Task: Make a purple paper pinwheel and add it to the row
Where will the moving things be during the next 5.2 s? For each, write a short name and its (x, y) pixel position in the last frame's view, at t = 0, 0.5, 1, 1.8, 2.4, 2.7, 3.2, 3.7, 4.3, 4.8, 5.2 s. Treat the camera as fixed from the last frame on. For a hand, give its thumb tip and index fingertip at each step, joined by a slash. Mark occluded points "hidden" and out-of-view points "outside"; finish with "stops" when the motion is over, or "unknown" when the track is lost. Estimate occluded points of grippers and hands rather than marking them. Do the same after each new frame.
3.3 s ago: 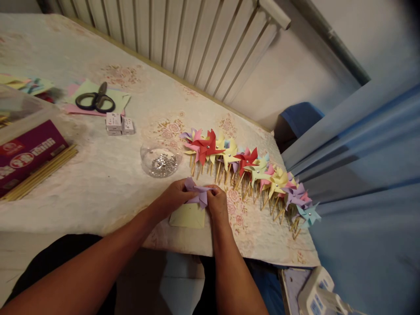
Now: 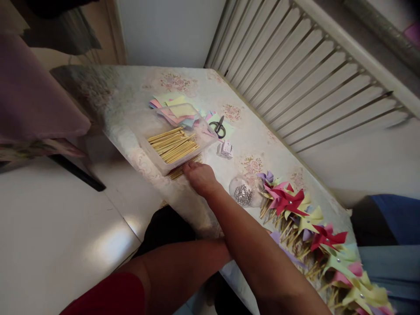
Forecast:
wooden stick: (180, 171) (234, 208) (364, 297) (299, 258) (299, 254) (298, 252) (300, 254) stops
wooden stick: hidden (175, 180) (274, 205) stops
right hand: (188, 172)/(186, 171) (193, 186)/(188, 188) (347, 297)/(356, 281) (302, 252)/(296, 240) (301, 250)/(296, 250) (301, 250)/(296, 243) (303, 251)/(299, 254) (304, 252)/(301, 258) (308, 253)/(304, 260) (306, 252)/(302, 252) (305, 252)/(301, 248)

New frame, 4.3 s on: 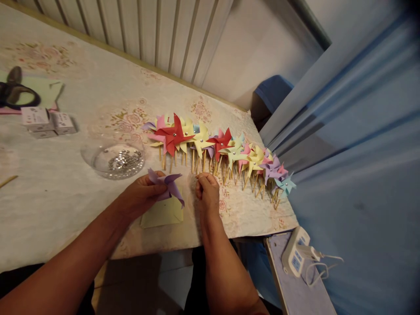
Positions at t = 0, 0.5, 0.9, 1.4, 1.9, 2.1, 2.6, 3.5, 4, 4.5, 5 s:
wooden stick: (198, 181) (197, 181) (198, 181) (198, 181) (198, 181) (198, 182) (198, 182) (198, 183) (199, 183) (197, 183) (188, 192)
right hand: (199, 176)/(200, 183) (198, 176)/(198, 178) (198, 176)/(197, 175) (199, 175)/(198, 178) (199, 176)/(198, 178) (198, 176)/(197, 177) (199, 176)/(198, 178) (200, 176)/(197, 177) (200, 176)/(198, 177) (197, 178)/(195, 175) (186, 182)/(184, 176)

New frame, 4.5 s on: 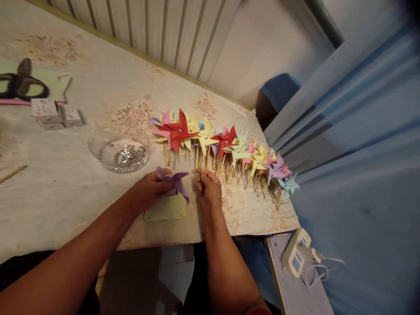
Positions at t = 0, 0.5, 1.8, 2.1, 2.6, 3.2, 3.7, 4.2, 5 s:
purple paper pinwheel: (174, 182) (170, 179) (164, 186) stops
wooden stick: (200, 179) (192, 188) (175, 205) (175, 206) (171, 196) stops
left hand: (175, 184)/(176, 180) (171, 182)/(173, 178) (163, 181)/(157, 181) (166, 181)/(158, 181) (168, 183)/(161, 181) stops
right hand: (201, 174)/(199, 171) (190, 178)/(188, 172) (169, 184)/(172, 185) stops

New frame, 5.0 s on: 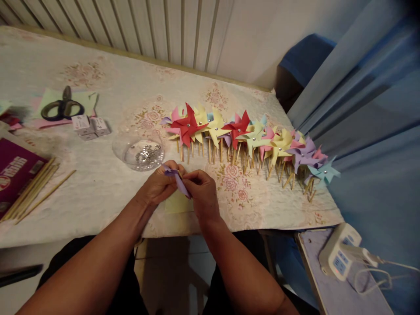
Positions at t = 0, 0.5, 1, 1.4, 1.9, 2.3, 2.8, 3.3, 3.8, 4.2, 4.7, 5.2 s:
purple paper pinwheel: (178, 180) (176, 181) (176, 181) (175, 181) (175, 182) (176, 181) (181, 174) (177, 166) (176, 163) (188, 153) (196, 154) (226, 174)
wooden stick: (186, 187) (185, 189) (184, 189) (183, 191) (184, 191) (185, 192) (186, 189) (188, 182) (191, 180) (199, 174) (205, 174) (227, 198)
left hand: (181, 176)/(174, 174) (180, 178)/(175, 173) (180, 179)/(174, 174) (181, 179)/(174, 175) (182, 179)/(174, 175) (181, 180)/(175, 175) (184, 177)/(182, 172) (180, 169)/(178, 165) (175, 162)/(177, 163) (170, 158)/(176, 162) (161, 177)/(162, 182) (158, 201)/(160, 199)
right hand: (181, 178)/(183, 180) (179, 180)/(182, 182) (179, 180)/(181, 183) (180, 182)/(181, 183) (180, 181)/(181, 184) (181, 182)/(181, 184) (184, 179)/(186, 180) (187, 181)/(188, 180) (193, 183)/(193, 186) (199, 176)/(199, 178) (204, 177)/(205, 179) (226, 200)/(226, 199)

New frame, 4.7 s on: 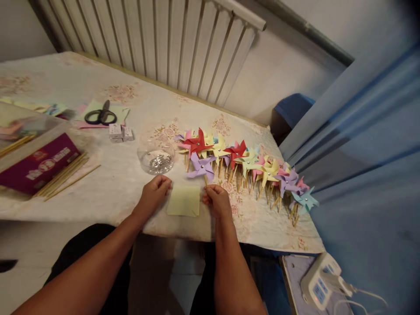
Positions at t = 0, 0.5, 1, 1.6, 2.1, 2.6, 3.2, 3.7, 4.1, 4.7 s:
purple paper pinwheel: (201, 167) (223, 188) (216, 190) stops
wooden stick: (207, 186) (222, 209) (219, 211) stops
light green paper squares: (184, 200) (184, 200) (184, 205) (152, 200) (121, 194) stops
left hand: (171, 181)/(170, 186) (164, 202)/(164, 201) (177, 201)/(170, 195) (138, 194)/(140, 193) (95, 190)/(92, 184) (106, 232)/(108, 228) stops
right hand: (206, 187)/(206, 190) (222, 210)/(221, 210) (218, 213)/(216, 213) stops

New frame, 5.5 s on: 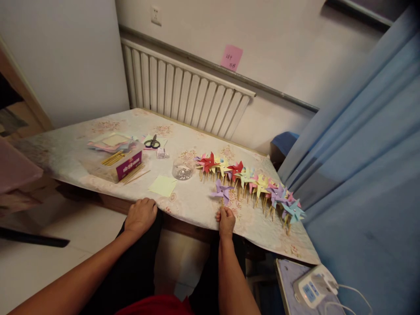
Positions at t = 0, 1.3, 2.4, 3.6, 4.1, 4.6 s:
purple paper pinwheel: (221, 192) (220, 192) (221, 192) (217, 175) (212, 171) (211, 171)
wooden stick: (221, 206) (221, 206) (222, 206) (216, 187) (212, 182) (211, 183)
left hand: (156, 206)/(154, 206) (170, 308)/(180, 304) (172, 311)/(184, 305) (215, 189)/(212, 190) (212, 182)/(209, 183) (208, 178)/(205, 178)
right hand: (221, 207)/(220, 209) (221, 207)/(220, 208) (221, 206)/(220, 208) (216, 188)/(215, 191) (211, 184)/(210, 186) (211, 184)/(210, 186)

